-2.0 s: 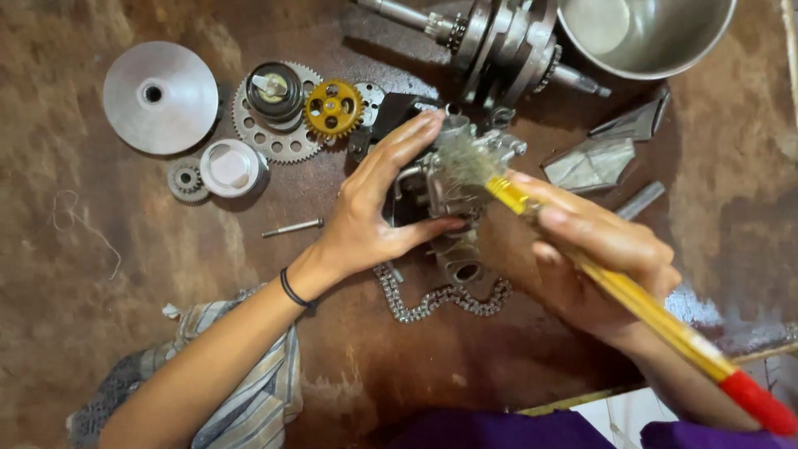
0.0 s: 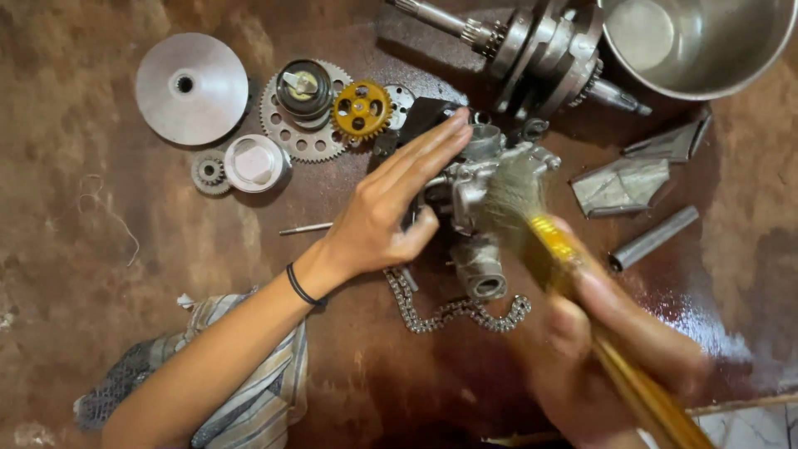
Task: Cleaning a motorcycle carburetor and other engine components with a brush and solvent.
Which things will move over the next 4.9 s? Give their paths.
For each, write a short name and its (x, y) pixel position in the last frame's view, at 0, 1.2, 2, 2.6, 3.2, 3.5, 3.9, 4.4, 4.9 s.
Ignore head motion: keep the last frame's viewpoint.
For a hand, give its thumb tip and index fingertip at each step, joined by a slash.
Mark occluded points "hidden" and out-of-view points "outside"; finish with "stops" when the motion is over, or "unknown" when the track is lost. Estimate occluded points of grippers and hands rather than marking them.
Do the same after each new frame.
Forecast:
yellow paintbrush with red tip: (580, 306) (570, 321) (628, 257) (620, 250) (625, 255) (635, 257) (617, 259) (616, 260) (610, 261)
left hand: (424, 205)/(460, 132) (431, 226)/(459, 146) (448, 240)/(464, 160) (446, 239)/(464, 161) (444, 241)/(467, 157) (446, 243)/(469, 158) (439, 236)/(464, 153) stops
right hand: (513, 391)/(547, 380) (546, 296)/(574, 292) (606, 239)/(607, 247) (590, 234)/(596, 236) (588, 239)/(591, 246) (599, 244)/(605, 245) (606, 238)/(611, 246) (596, 247)/(599, 250) (577, 247)/(587, 245)

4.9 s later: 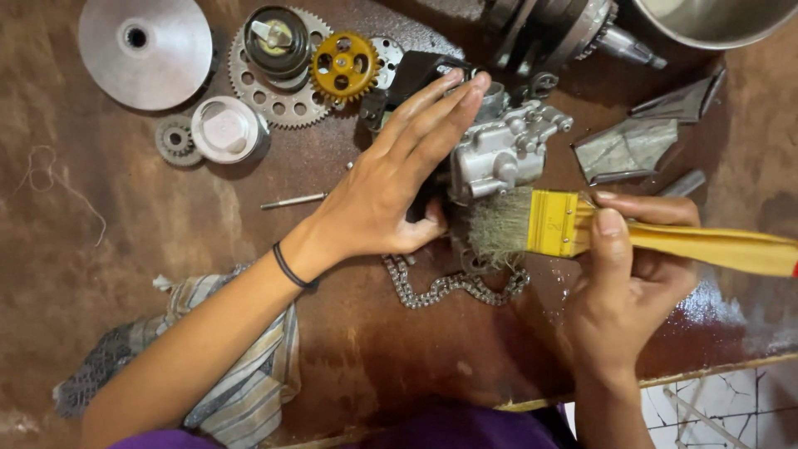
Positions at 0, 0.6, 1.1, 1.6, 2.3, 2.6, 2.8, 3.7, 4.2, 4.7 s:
yellow paintbrush with red tip: (630, 233) hidden hidden outside (542, 329) (523, 325) (564, 314) (617, 335) (595, 283) (584, 314)
left hand: (434, 202)/(465, 103) (421, 195)/(465, 97) (454, 201)/(465, 96) (438, 208)/(465, 100) (435, 200)/(467, 91) (432, 194)/(460, 93) (426, 198)/(459, 96) stops

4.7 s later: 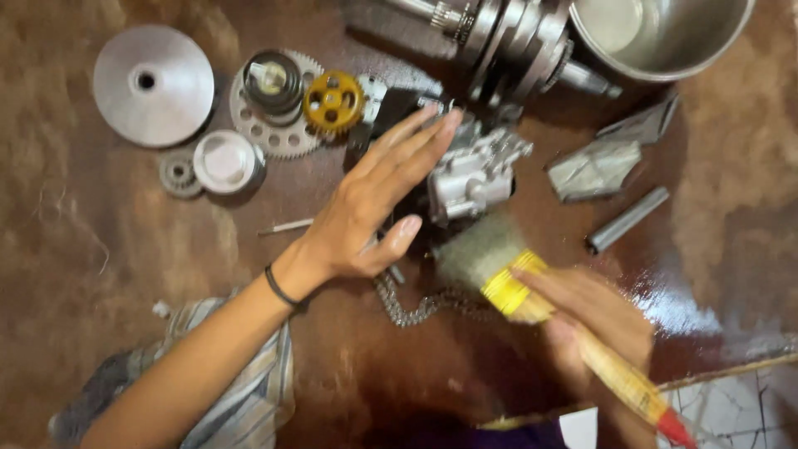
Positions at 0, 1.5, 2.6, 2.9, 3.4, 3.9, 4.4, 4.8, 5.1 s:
yellow paintbrush with red tip: (561, 324) (659, 288) (613, 255) (600, 266) (593, 262) (596, 259) (607, 250) (626, 178) (613, 147)
silver metal carburetor: (470, 185) (464, 192) (460, 186) (462, 192) (462, 195) (465, 192) (465, 193) (467, 195) (468, 202)
left hand: (417, 224)/(444, 137) (412, 213)/(450, 134) (417, 209)/(426, 121) (399, 204)/(428, 125) (398, 200)/(424, 125) (396, 203)/(429, 127) (395, 206)/(433, 120) (391, 207)/(434, 116) (399, 206)/(421, 127)
right hand: (562, 295)/(543, 260) (621, 259)/(613, 220) (584, 300)/(529, 235) (592, 259)/(578, 196) (577, 260)/(553, 217) (588, 237)/(570, 206) (596, 233)/(574, 192) (617, 166)/(585, 119) (590, 148)/(563, 102)

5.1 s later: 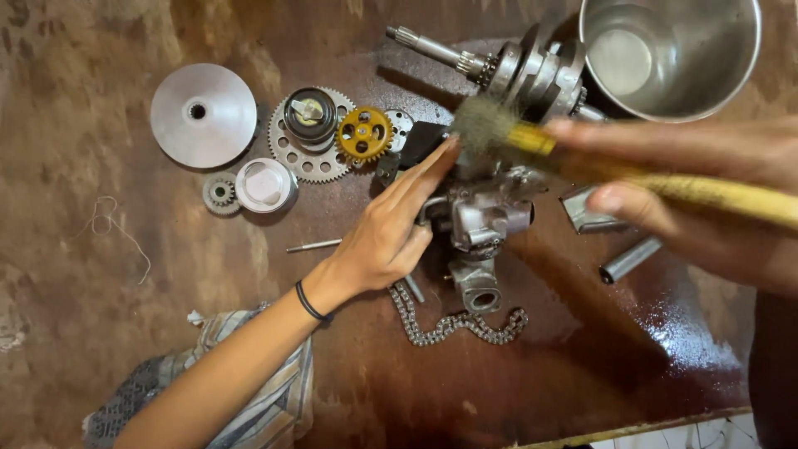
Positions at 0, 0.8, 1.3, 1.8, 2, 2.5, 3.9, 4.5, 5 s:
yellow paintbrush with red tip: (617, 172) (602, 236) (591, 242) (594, 240) (611, 216) (564, 213) (601, 266) (675, 285) (593, 278)
silver metal carburetor: (484, 222) (469, 209) (472, 211) (476, 214) (480, 213) (466, 213) (469, 231) (491, 227) (472, 220)
left hand: (418, 226)/(442, 154) (416, 218)/(410, 211) (434, 225)/(420, 216) (438, 229)/(424, 214) (433, 231)/(424, 217) (433, 230)/(422, 214) (445, 231)/(425, 241) (478, 233)/(463, 202) (446, 276)/(443, 167)
right hand: (596, 172)/(572, 133) (536, 227)/(516, 215) (532, 188)/(524, 178) (528, 122)/(523, 123) (522, 89)/(518, 90) (499, 177)/(496, 173) (581, 226)/(545, 220) (639, 232)/(624, 221) (543, 287)/(539, 242)

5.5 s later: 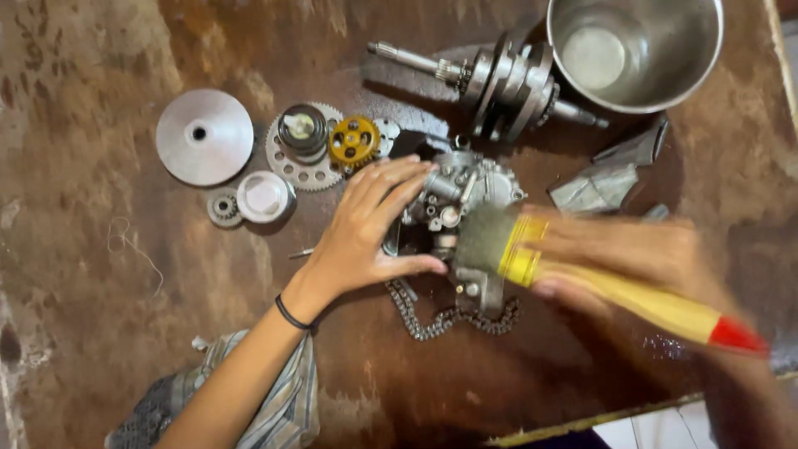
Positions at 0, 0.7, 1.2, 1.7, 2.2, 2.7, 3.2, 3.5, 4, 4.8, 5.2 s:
yellow paintbrush with red tip: (592, 277) (678, 12) (600, 267) (592, 240) (592, 248) (564, 306) (575, 290) (608, 236) (616, 219) (591, 286) (583, 264)
right hand: (551, 272)/(547, 231) (693, 59)/(684, 52) (544, 254)/(546, 222) (548, 235)/(550, 208) (539, 246)/(542, 217) (491, 334)/(494, 296) (542, 276)/(537, 250) (558, 230)/(551, 215) (575, 214)/(557, 194) (540, 284)/(534, 254) (536, 257)/(539, 217)

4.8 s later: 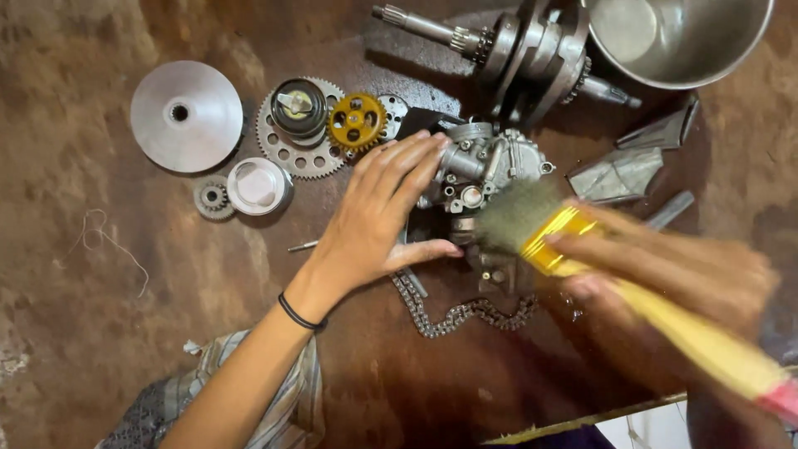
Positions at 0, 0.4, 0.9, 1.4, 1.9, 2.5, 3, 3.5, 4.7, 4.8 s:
yellow paintbrush with red tip: (621, 287) (612, 263) (656, 227) (630, 222) (616, 238) (604, 252) (615, 242) (675, 193) outside outside
right hand: (563, 284)/(557, 250) (558, 253)/(563, 210) (603, 228)/(597, 198) (582, 230)/(574, 194) (565, 243)/(556, 206) (556, 246)/(554, 210) (566, 242)/(566, 204) (643, 157)/(648, 122) outside outside

